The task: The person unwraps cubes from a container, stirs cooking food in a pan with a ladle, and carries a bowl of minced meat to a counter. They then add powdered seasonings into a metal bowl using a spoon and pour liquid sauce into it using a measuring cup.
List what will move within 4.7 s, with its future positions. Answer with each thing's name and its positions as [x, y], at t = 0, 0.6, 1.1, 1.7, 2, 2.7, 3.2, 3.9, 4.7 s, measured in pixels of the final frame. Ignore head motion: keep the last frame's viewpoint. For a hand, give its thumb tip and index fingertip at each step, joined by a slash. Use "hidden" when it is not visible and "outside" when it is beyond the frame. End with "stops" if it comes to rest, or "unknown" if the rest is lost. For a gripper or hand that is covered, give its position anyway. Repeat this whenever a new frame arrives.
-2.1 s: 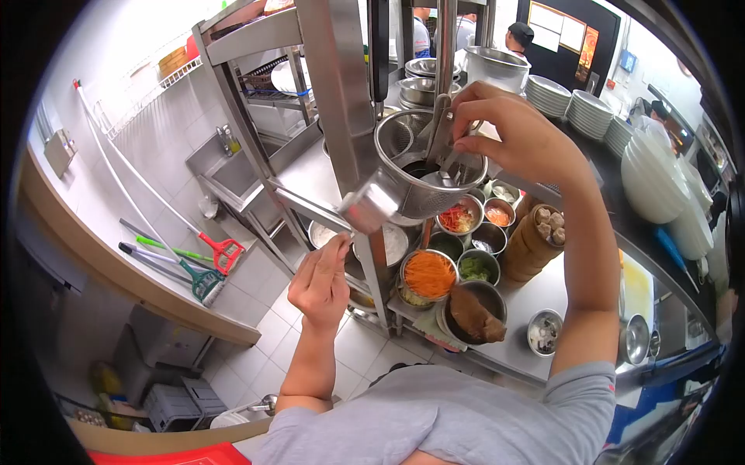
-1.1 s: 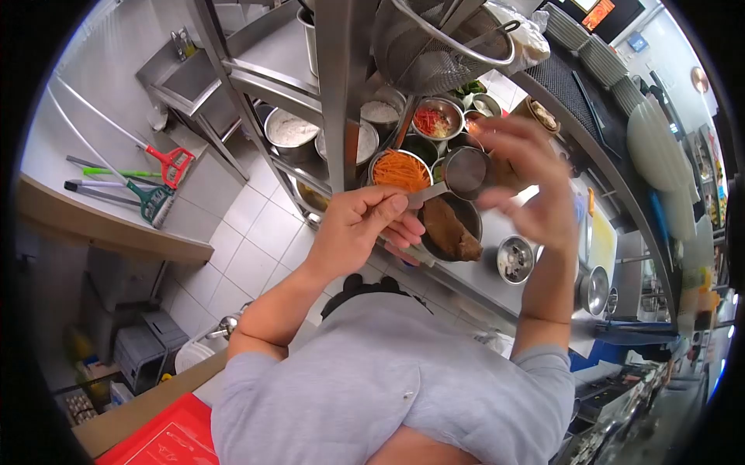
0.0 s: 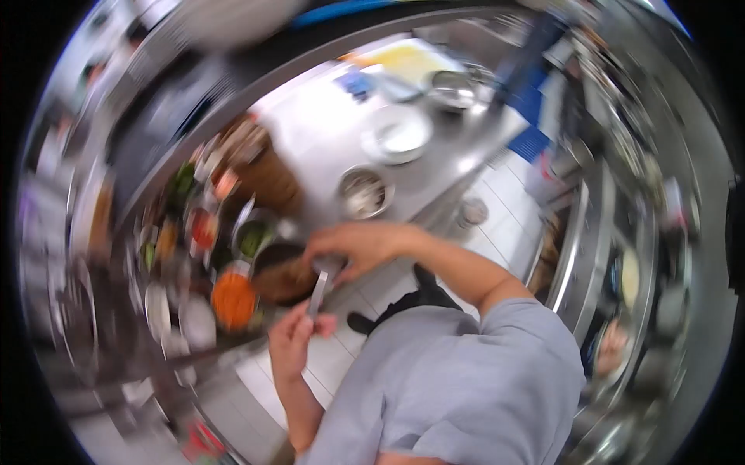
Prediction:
steel measuring cup: [327, 267] [540, 193] [569, 142] [566, 107] [576, 99] [519, 110] [389, 168] [366, 192] [372, 194]
squeeze bottle of dark sauce: hidden [654, 175] [654, 175] [653, 175] [653, 174] [629, 103] [459, 128] [405, 163] [402, 143]
left hand: [308, 318]/[315, 301] [540, 196]/[539, 200] [559, 145]/[558, 150] [568, 116]/[566, 118] [576, 107]/[575, 111] [527, 131]/[523, 134] [405, 198]/[406, 197] [380, 219]/[382, 218] [387, 222]/[390, 220]
right hand: [340, 282]/[312, 264] [533, 201]/[531, 177] [585, 147]/[590, 131] [648, 172]/[652, 181] [644, 175]/[652, 176] [608, 105]/[614, 103] [451, 136]/[438, 118] [406, 176]/[388, 161] [401, 158]/[384, 153]

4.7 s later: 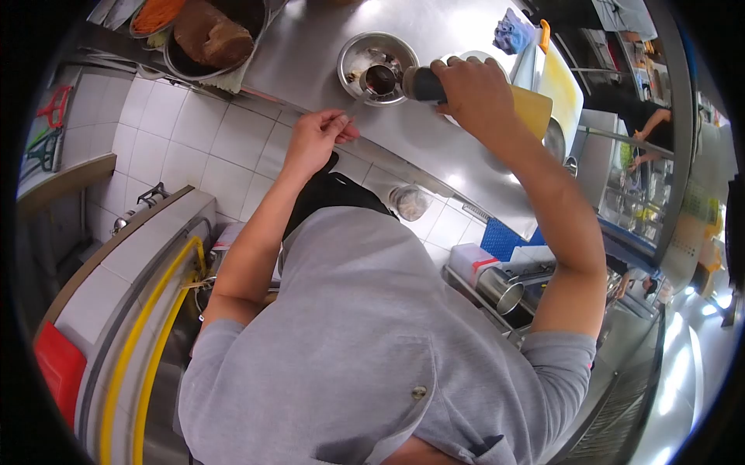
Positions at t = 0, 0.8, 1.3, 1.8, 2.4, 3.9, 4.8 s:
squeeze bottle of dark sauce: [475, 98] [491, 90] [488, 84] [483, 79] [477, 70] [483, 74] [491, 81]
right hand: [448, 103]/[446, 77] [454, 101]/[450, 73] [458, 87]/[454, 81] [457, 86]/[452, 80] [455, 86]/[452, 79] [441, 96]/[444, 75] [440, 103]/[448, 82]

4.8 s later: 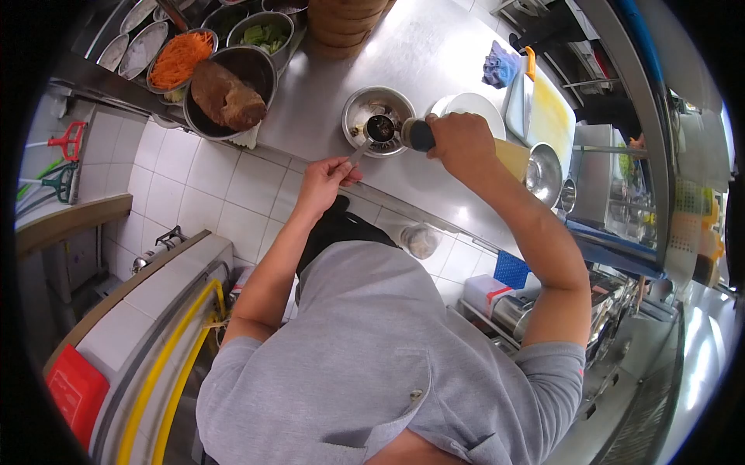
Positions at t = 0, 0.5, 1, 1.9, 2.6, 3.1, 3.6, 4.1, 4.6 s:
steel measuring cup: [378, 129] [374, 121] [373, 116] [372, 114] stops
squeeze bottle of dark sauce: [463, 145] [450, 163] [445, 174] [467, 210] [487, 233] [507, 270] [550, 354] [546, 414] [539, 403]
left hand: [350, 162]/[356, 165] [345, 156]/[351, 158] [342, 145]/[346, 147] [340, 142]/[342, 134] [336, 139]/[355, 128] [334, 140]/[347, 131] [359, 153]/[361, 139] [486, 202]/[482, 191] [446, 191]/[430, 187]
right hand: [434, 153]/[439, 132] [423, 168]/[438, 136] [427, 172]/[457, 148] [459, 204]/[488, 191] [482, 227]/[509, 224] [504, 264]/[515, 267] [558, 351]/[554, 363] [550, 412]/[544, 425] [535, 397]/[536, 400]

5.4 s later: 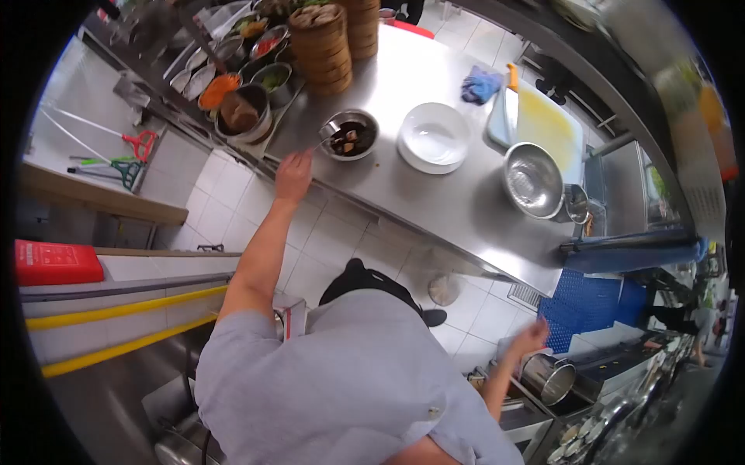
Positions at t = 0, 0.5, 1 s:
steel measuring cup: [329, 130] [313, 142] [196, 220]
small metal bowl with cubes and seasoning: [349, 134] [345, 134] [314, 111]
left hand: [305, 171]/[310, 153] [278, 176]/[286, 173] [195, 248]/[198, 248]
right hand: [539, 325]/[543, 320] [367, 147]/[365, 151] [325, 133]/[324, 137]

